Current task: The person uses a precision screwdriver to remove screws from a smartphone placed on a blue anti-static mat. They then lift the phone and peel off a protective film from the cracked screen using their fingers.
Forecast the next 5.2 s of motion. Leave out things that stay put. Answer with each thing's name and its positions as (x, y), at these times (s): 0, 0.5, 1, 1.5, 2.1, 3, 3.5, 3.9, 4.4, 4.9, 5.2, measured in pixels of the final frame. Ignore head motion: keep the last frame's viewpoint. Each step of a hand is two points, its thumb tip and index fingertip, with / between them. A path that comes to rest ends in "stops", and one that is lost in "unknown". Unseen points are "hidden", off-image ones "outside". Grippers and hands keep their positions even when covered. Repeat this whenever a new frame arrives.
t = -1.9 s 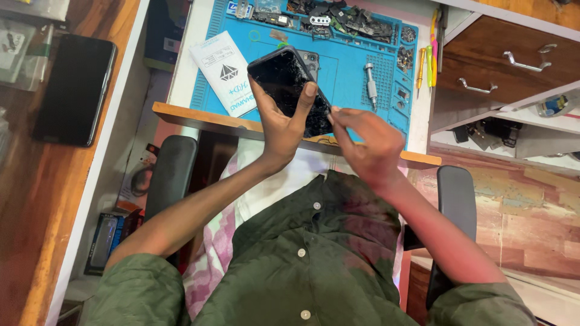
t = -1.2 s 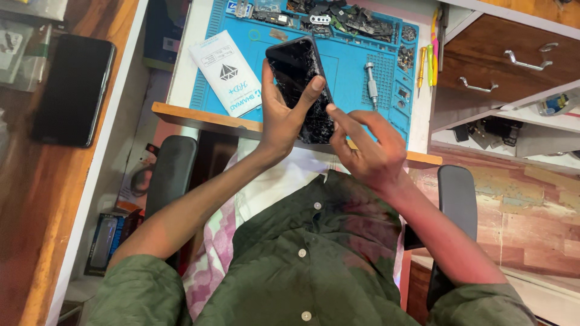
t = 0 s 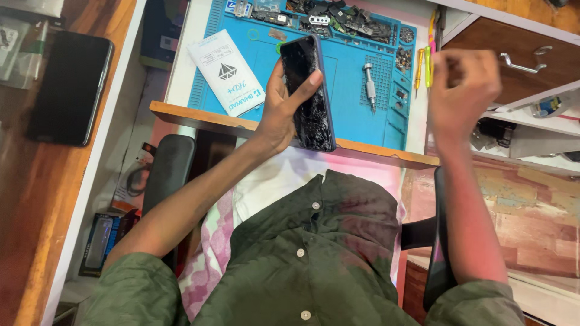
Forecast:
smartphone with cracked black screen: (308, 93) (309, 92) (311, 93) (309, 92) (313, 92) (327, 109) stops
small thin metal pry pick: (384, 84) (410, 72) (339, 111) (341, 110) (343, 110) (357, 102) (354, 109) (355, 106) (357, 103) (362, 105) (372, 97)
left hand: (316, 78)/(310, 57) (317, 77)/(310, 58) (323, 83)/(310, 59) (330, 91)/(303, 62) (339, 129)/(289, 44) (345, 143)/(300, 59) (345, 142)/(312, 70) (347, 134)/(309, 73) (349, 133)/(314, 80) (343, 137)/(313, 61) (342, 138)/(311, 54)
right hand: (441, 63)/(442, 62) (416, 73)/(427, 53) (344, 112)/(345, 105) (342, 115)/(346, 112) (348, 111)/(348, 105) (362, 101)/(363, 92) (360, 107)/(363, 99) (358, 112)/(366, 109) (355, 110)/(361, 109) (364, 102)/(365, 97) (377, 94)/(378, 87)

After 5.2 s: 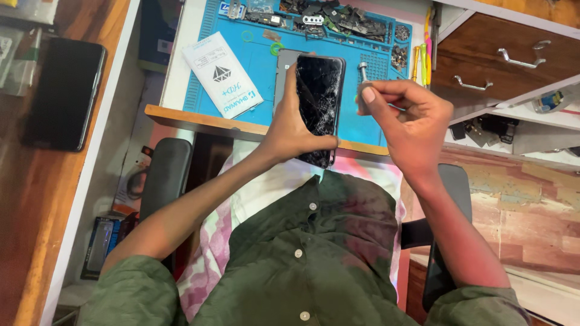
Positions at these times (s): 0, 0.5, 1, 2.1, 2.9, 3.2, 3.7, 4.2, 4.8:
smartphone with cracked black screen: (319, 109) (328, 116) (329, 116) (327, 111) (334, 118) (331, 114) (328, 106) stops
small thin metal pry pick: (363, 98) (359, 99) (359, 102) hidden (383, 88) (372, 96) (368, 102) stops
left hand: (336, 139)/(303, 56) (344, 151)/(312, 66) (344, 151)/(316, 71) (341, 140)/(310, 77) (343, 156)/(321, 73) (337, 152)/(325, 70) (335, 146)/(316, 67) (329, 139)/(309, 75) (325, 134)/(307, 73)
right hand: (368, 94)/(369, 87) (366, 94)/(366, 90) (365, 97)/(367, 94) (357, 102)/(364, 104) (388, 84)/(383, 80) (381, 90)/(377, 81) (375, 100)/(377, 93) (371, 107)/(377, 105) (371, 105)/(373, 96)

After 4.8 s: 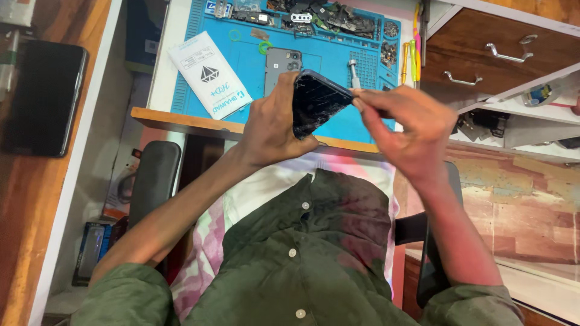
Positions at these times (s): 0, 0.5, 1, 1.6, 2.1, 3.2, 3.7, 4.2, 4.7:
smartphone with cracked black screen: (317, 103) (319, 103) (323, 106) (314, 115) (316, 115) (320, 110) (316, 108) (314, 101) (319, 105)
left hand: (318, 134)/(298, 73) (319, 145)/(306, 67) (328, 147)/(312, 74) (313, 157)/(312, 71) (318, 156)/(310, 69) (316, 146)/(311, 81) (311, 139)/(306, 80) (302, 133)/(297, 78) (317, 136)/(305, 74)
right hand: (363, 104)/(364, 95) (366, 95)/(363, 86) (365, 93)/(374, 86) (371, 90)/(363, 83) (371, 96)/(369, 89) (366, 108)/(367, 100) (363, 113)/(364, 105) (352, 107)/(350, 97) (368, 98)/(369, 87)

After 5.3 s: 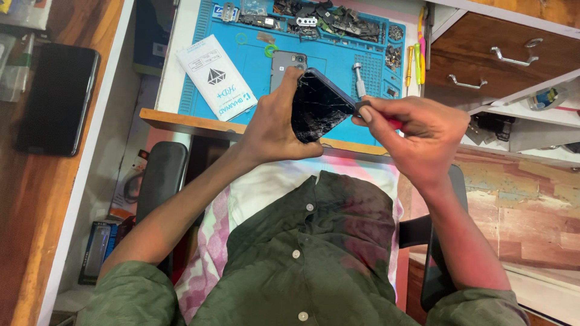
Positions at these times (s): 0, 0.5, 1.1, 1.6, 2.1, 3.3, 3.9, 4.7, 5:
smartphone with cracked black screen: (319, 108) (320, 106) (322, 103) (322, 116) (323, 114) (321, 117) (315, 116) (316, 122) (313, 118)
small thin metal pry pick: (362, 109) hidden hidden (364, 99) (357, 106) (353, 102) (348, 102) stops
left hand: (322, 142)/(306, 73) (319, 137)/(306, 80) (311, 133)/(307, 82) (329, 154)/(310, 71) (339, 145)/(307, 81) (345, 144)/(312, 92) (345, 142)/(305, 90) (347, 144)/(303, 102) (336, 138)/(297, 93)
right hand: (369, 111)/(371, 102) (368, 112)/(371, 107) (364, 109)/(365, 102) (374, 97)/(371, 86) (363, 109)/(371, 108) (353, 108)/(361, 106) (350, 107)/(355, 101) (346, 111)/(352, 102) (352, 107)/(351, 95)

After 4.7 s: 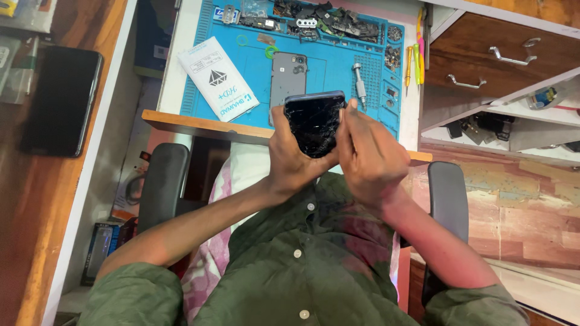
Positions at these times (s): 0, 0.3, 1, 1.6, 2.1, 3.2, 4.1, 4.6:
smartphone with cracked black screen: (314, 122) (312, 118) (323, 115) (311, 111) (309, 114) (309, 111) (311, 112) (312, 116)
small thin metal pry pick: (344, 103) (343, 103) (356, 124) (366, 105) (355, 118) hidden (348, 108) (358, 112)
left hand: (346, 144)/(302, 103) (335, 138)/(296, 93) (337, 140)/(312, 83) (327, 138)/(308, 75) (325, 140)/(310, 80) (314, 136)/(295, 89) (320, 138)/(303, 87) (327, 142)/(310, 84)
right hand: (344, 111)/(351, 102) (351, 106)/(350, 95) (355, 131)/(364, 122) (368, 111)/(369, 102) (362, 119)/(362, 110) (349, 118)/(348, 108) (354, 110)/(356, 100) (365, 110)/(362, 101)

